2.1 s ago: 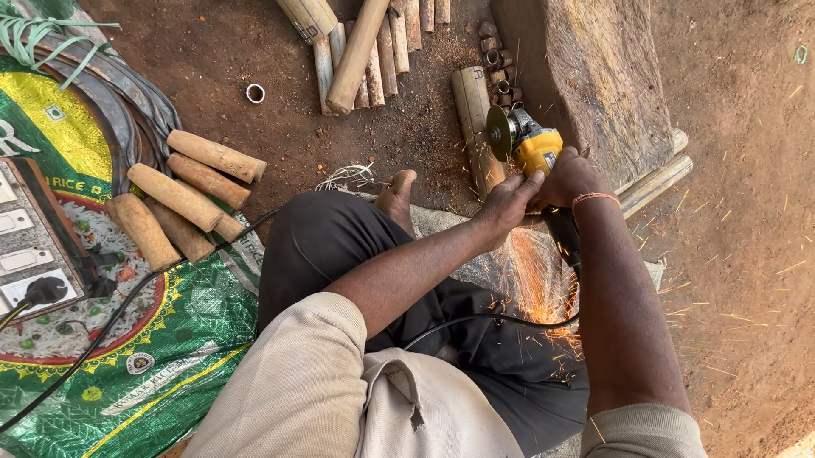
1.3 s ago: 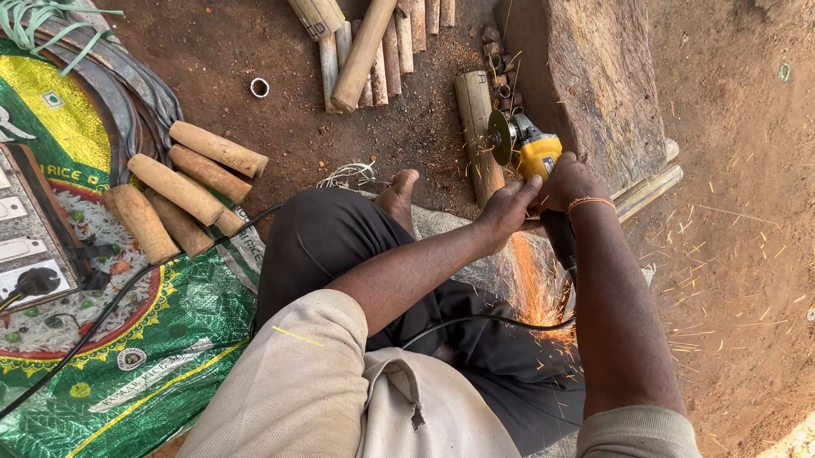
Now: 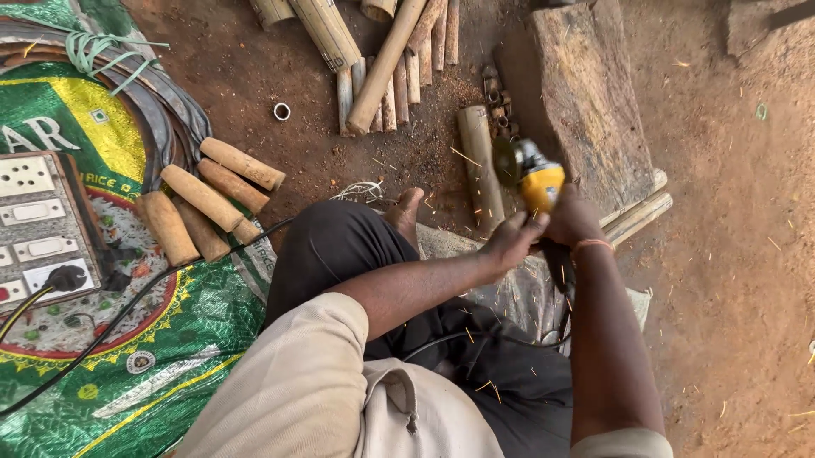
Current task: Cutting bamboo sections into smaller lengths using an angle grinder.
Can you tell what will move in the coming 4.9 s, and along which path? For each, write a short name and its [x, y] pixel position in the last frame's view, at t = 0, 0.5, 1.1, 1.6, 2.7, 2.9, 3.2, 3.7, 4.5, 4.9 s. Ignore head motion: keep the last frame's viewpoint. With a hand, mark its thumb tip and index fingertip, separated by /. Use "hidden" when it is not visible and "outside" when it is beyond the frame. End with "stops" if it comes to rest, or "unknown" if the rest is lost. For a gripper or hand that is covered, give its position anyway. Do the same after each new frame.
yellow angle grinder: [542, 190] [634, 259] [626, 302] [625, 291] [552, 233] [554, 234] [554, 234] [550, 236] stops
short marked bamboo section: [480, 168] [480, 168] [480, 168] [494, 167] [495, 156] stops
left hand: [544, 216]/[542, 223] [539, 321]/[535, 295] [425, 286]/[422, 276] [485, 185]/[530, 182] [551, 243]/[547, 255] [553, 249]/[550, 253] [554, 250]/[552, 255] [549, 252]/[546, 256] stops
right hand: [543, 215]/[564, 201] [605, 282]/[613, 253] [608, 317]/[611, 290] [605, 306]/[612, 279] [539, 261]/[572, 244] [547, 262]/[574, 244] [551, 263]/[577, 247] [548, 264]/[572, 250] [545, 266]/[570, 248] [542, 267]/[572, 247]

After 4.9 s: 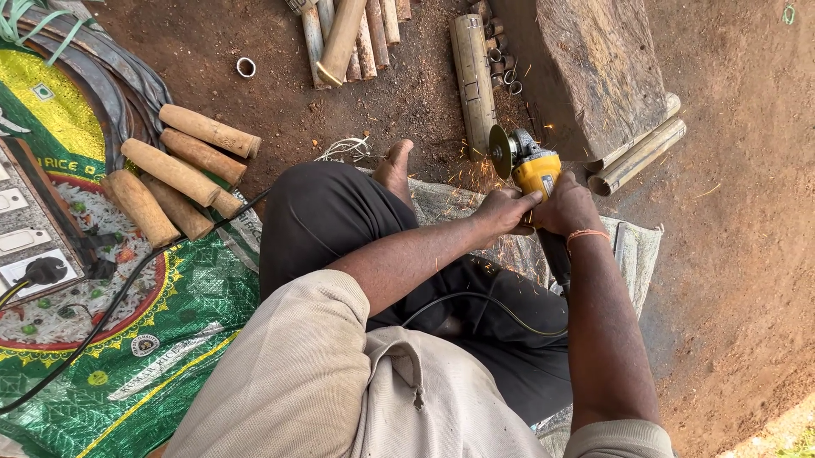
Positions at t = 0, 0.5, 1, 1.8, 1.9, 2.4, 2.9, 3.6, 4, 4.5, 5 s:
yellow angle grinder: [537, 176] [547, 175] stops
left hand: [537, 196]/[538, 205] [543, 196]/[546, 206] stops
right hand: [531, 212]/[565, 188] [537, 212]/[573, 187] [544, 208]/[573, 185] [542, 211]/[574, 183] [544, 209]/[577, 182] [538, 216]/[576, 180] [550, 208]/[579, 183] [540, 213]/[577, 182] stops

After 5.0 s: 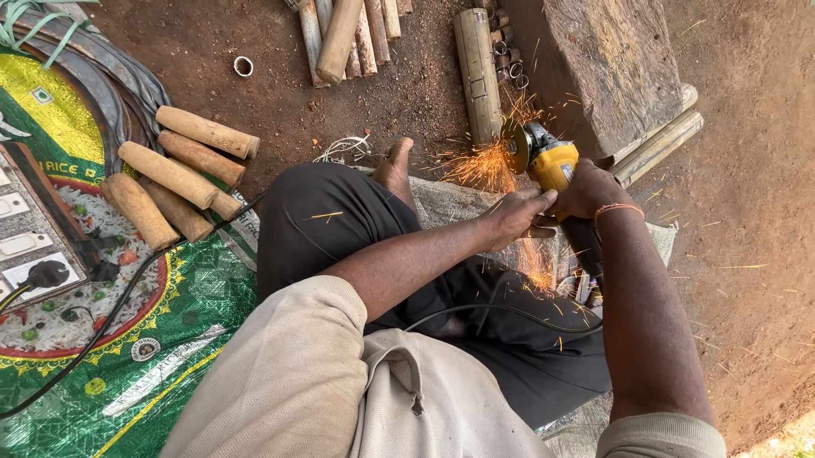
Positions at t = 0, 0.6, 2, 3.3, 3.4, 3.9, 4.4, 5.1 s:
yellow angle grinder: [555, 168] [556, 170] [554, 173] [553, 175] [555, 179] [563, 180] [559, 173] [597, 197]
left hand: [550, 192]/[558, 200] [558, 197]/[560, 199] [557, 202]/[559, 207] [560, 213]/[560, 202] [563, 216]/[562, 203] [563, 219]/[563, 205] [561, 213]/[561, 201] [581, 234]/[576, 203]
right hand: [547, 211]/[583, 177] [559, 201]/[584, 178] [551, 212]/[583, 176] [553, 192]/[571, 184] [566, 184]/[580, 182] [550, 216]/[575, 188] [550, 210]/[577, 177] [569, 218]/[595, 192]

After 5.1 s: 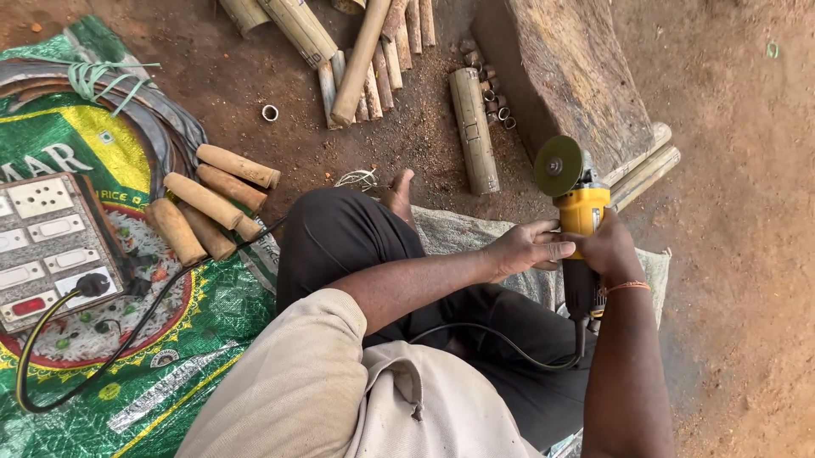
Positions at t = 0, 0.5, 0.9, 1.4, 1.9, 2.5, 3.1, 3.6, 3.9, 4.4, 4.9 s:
yellow angle grinder: [581, 216] [560, 140] [535, 113] [532, 115] [529, 113] [530, 115] [530, 113] [534, 111] [538, 114] [539, 109] [534, 108]
left hand: [568, 245]/[564, 224] [569, 161]/[560, 169] [544, 131]/[539, 139] [544, 131]/[538, 138] [540, 129]/[535, 137] [538, 129]/[537, 138] [538, 127]/[537, 137] [543, 124]/[540, 133] stops
right hand: [559, 238]/[580, 215] [553, 178]/[575, 154] [532, 151]/[560, 133] [530, 152]/[556, 138] [529, 152]/[553, 135] [532, 155]/[555, 139] [530, 152]/[555, 137] [534, 144]/[549, 134] [542, 143]/[551, 138] [540, 145]/[553, 136] [536, 142]/[558, 128]

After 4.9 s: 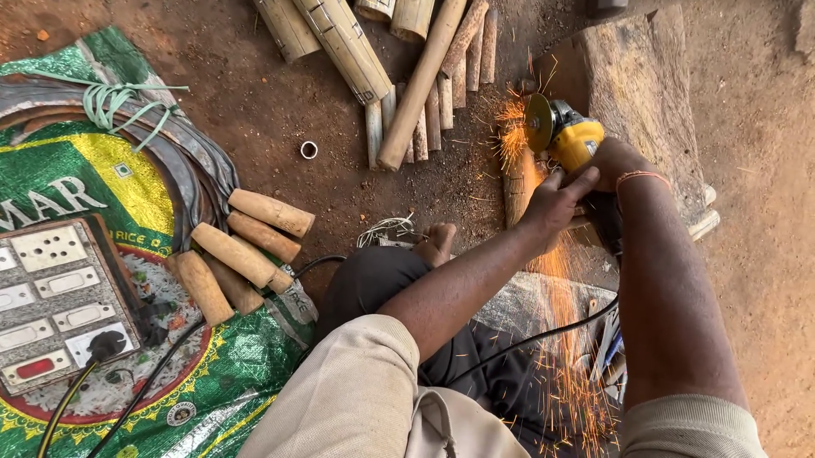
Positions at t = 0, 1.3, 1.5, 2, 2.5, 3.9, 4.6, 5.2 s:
yellow angle grinder: [577, 146] [581, 150] [580, 150] [580, 149] [577, 149] [578, 147] [585, 142] [726, 274]
left hand: [592, 171]/[584, 173] [599, 189]/[581, 177] [599, 190]/[582, 177] [597, 189]/[583, 175] [596, 190]/[579, 177] [597, 185]/[585, 178] [604, 180]/[595, 176] [672, 337]/[686, 260]
right hand: [571, 181]/[596, 167] [570, 186]/[600, 166] [569, 186]/[600, 166] [567, 187]/[598, 165] [564, 186]/[589, 167] [570, 184]/[585, 173] [574, 181]/[592, 169] [705, 287]/[694, 260]

